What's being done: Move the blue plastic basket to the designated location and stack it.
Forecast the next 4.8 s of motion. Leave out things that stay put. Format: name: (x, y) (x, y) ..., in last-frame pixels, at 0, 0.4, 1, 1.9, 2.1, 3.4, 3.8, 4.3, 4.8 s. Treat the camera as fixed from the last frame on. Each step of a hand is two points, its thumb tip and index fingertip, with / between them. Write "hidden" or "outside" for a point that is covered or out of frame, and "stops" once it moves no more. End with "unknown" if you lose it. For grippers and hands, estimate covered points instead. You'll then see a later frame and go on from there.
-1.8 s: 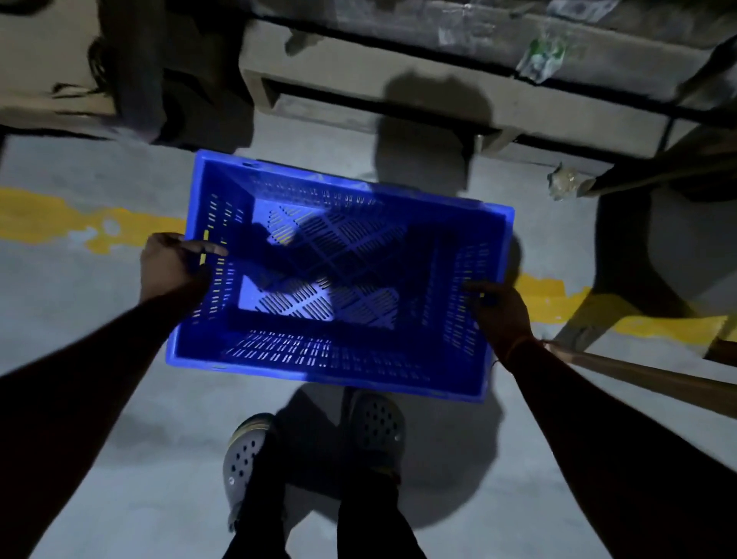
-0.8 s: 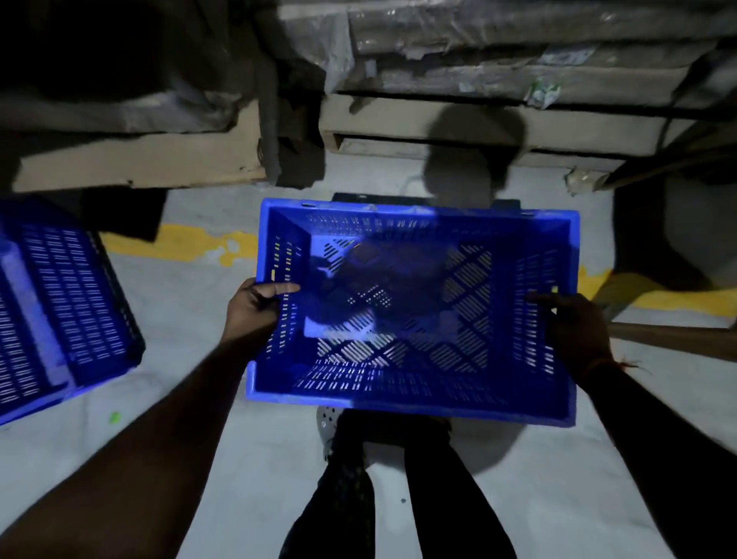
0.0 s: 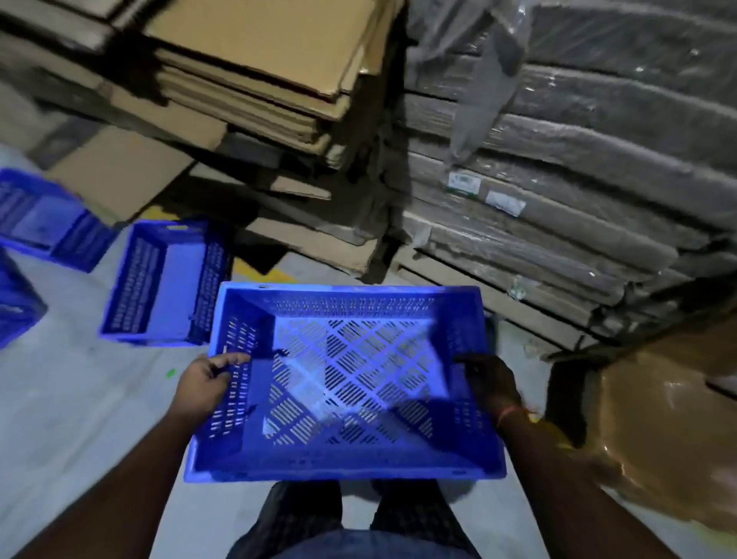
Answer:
blue plastic basket with lattice bottom: (348, 383) (296, 465) outside outside outside outside outside outside outside
left hand: (218, 383)/(247, 365) outside/(168, 542) outside outside outside outside outside outside outside
right hand: (470, 371)/(456, 367) (398, 365)/(382, 369) outside outside outside outside outside outside outside

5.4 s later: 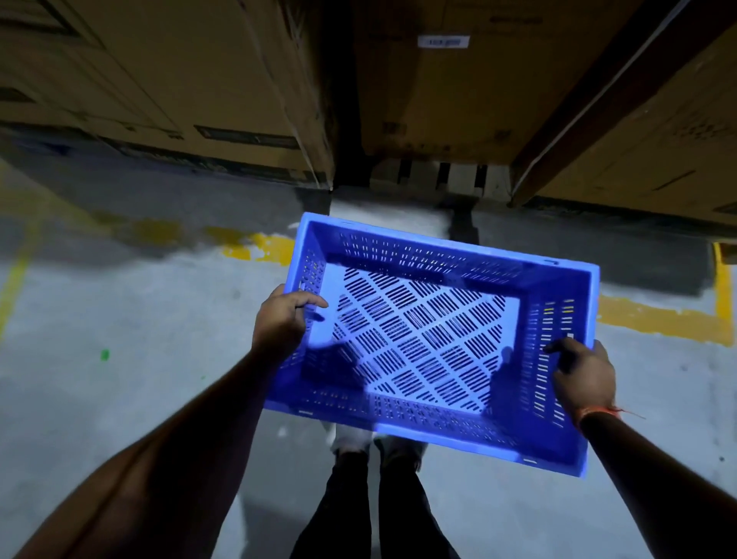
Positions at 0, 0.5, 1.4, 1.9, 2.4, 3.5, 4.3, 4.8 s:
blue plastic basket with lattice bottom: (432, 343) (427, 343) (427, 356) (427, 356) (427, 356) (427, 356) (427, 356) (415, 368)
left hand: (296, 312)/(322, 308) (309, 320)/(322, 310) (333, 486)/(349, 460) outside outside outside (339, 414)/(347, 399) (313, 346)/(317, 329)
right hand: (565, 375)/(549, 354) (557, 385)/(547, 358) outside outside outside outside (562, 470)/(555, 443) (542, 404)/(541, 383)

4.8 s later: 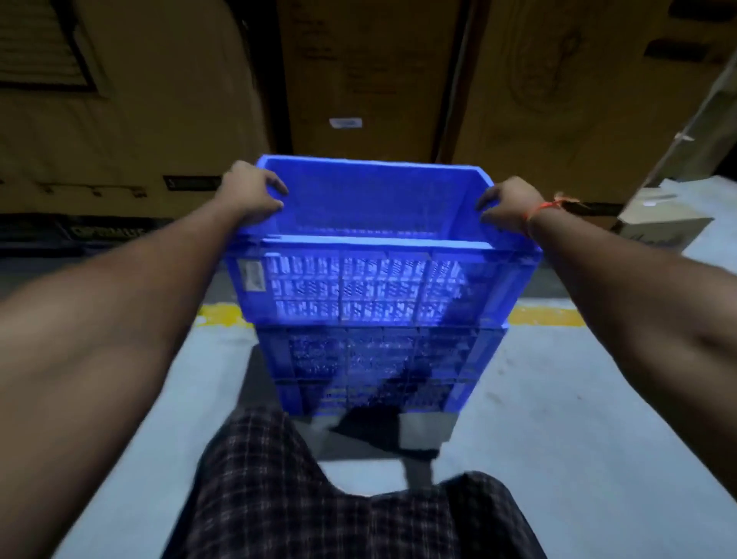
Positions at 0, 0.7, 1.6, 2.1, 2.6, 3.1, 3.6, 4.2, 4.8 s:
blue plastic basket with lattice bottom: (378, 240) (388, 245) (383, 245) (386, 246) (397, 247) (380, 247) (386, 245) (385, 236) (385, 236)
left hand: (279, 208)/(282, 197) (269, 217)/(274, 205) (253, 206)/(272, 200) (263, 204)/(279, 204) (268, 208)/(283, 212) (265, 211)/(279, 212) (277, 210)/(278, 209) (342, 190)/(344, 188) (477, 72)/(487, 74)
right hand: (487, 217)/(479, 210) (492, 226)/(480, 216) (501, 216)/(477, 197) (494, 221)/(480, 217) (508, 218)/(489, 218) (508, 222)/(487, 219) (499, 220)/(488, 210) (467, 197)/(459, 189) (624, 106)/(596, 98)

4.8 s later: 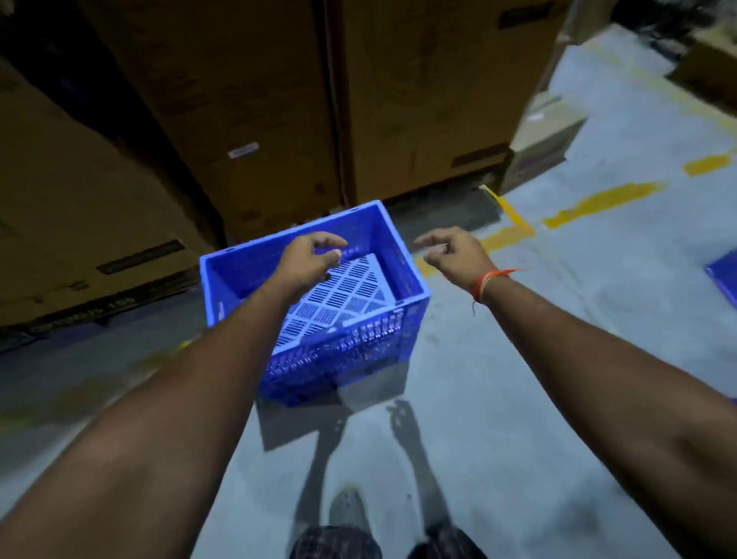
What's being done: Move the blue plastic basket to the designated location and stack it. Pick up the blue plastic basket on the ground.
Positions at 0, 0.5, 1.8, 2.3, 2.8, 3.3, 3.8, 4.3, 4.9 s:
blue plastic basket with solid bottom: hidden outside outside outside (718, 433) (719, 436) (728, 418) outside outside
left hand: (337, 253)/(345, 250) (692, 293)/(700, 295) outside outside (701, 374)/(685, 365) (687, 370)/(694, 373) (691, 343)/(692, 347) (716, 239)/outside (729, 243)/outside
right hand: (432, 261)/(416, 253) outside outside outside outside outside outside outside outside

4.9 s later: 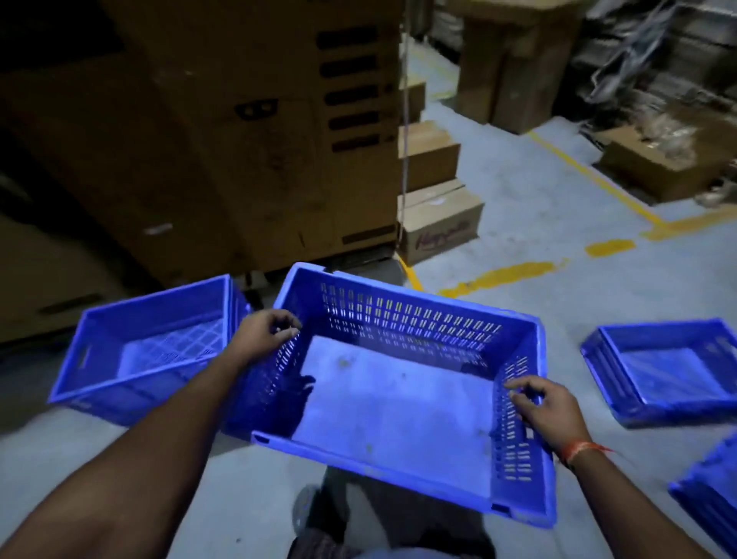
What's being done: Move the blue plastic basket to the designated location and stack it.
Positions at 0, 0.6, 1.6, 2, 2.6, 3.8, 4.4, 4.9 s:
blue plastic basket with solid bottom: (397, 394) (132, 437) (28, 305) (47, 289) (65, 291) (75, 295) (67, 296) (70, 309)
left hand: (294, 336)/(296, 335) (69, 398)/(65, 402) outside (6, 308)/(4, 309) (24, 314)/(22, 312) (13, 321)/(36, 313) (12, 327)/(29, 317) (15, 330)/(29, 322)
right hand: (518, 400)/(510, 394) (315, 379)/(307, 381) (176, 278)/(168, 277) (178, 275)/(169, 273) (186, 280)/(174, 277) (194, 280)/(180, 283) (186, 284)/(178, 279) (192, 291)/(187, 283)

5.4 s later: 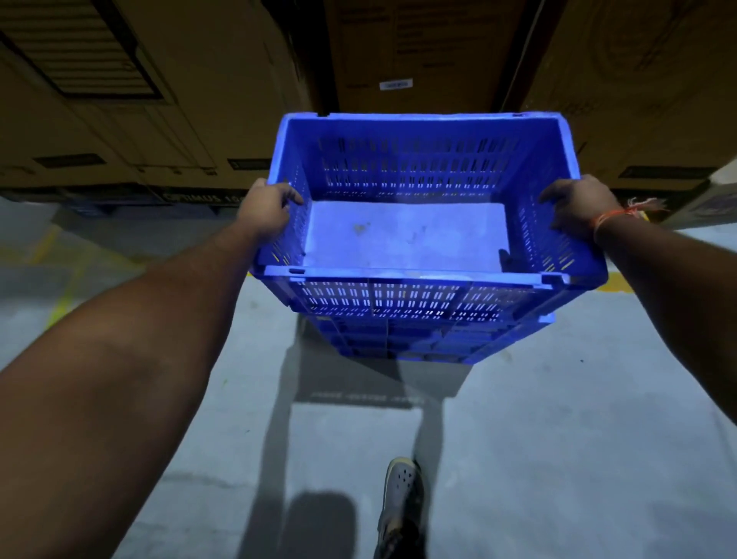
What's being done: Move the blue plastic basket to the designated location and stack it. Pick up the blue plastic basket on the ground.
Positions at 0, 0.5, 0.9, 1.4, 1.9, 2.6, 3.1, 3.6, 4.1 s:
blue plastic basket with solid bottom: (424, 219) (444, 212) (438, 206) (423, 209) (426, 207) (429, 201) (427, 197) (430, 170) (430, 170)
left hand: (278, 205)/(296, 199) (294, 200)/(313, 195) (293, 196)/(312, 191) (294, 199)/(311, 191) (290, 201)/(309, 194) (294, 205)/(313, 199) (309, 212)/(316, 193) (463, 140)/(475, 130) outside
right hand: (558, 223)/(544, 198) (573, 218)/(561, 194) (571, 216)/(558, 193) (574, 219)/(555, 201) (570, 210)/(551, 196) (571, 207)/(548, 198) (556, 218)/(548, 194) (685, 187)/(687, 165) outside

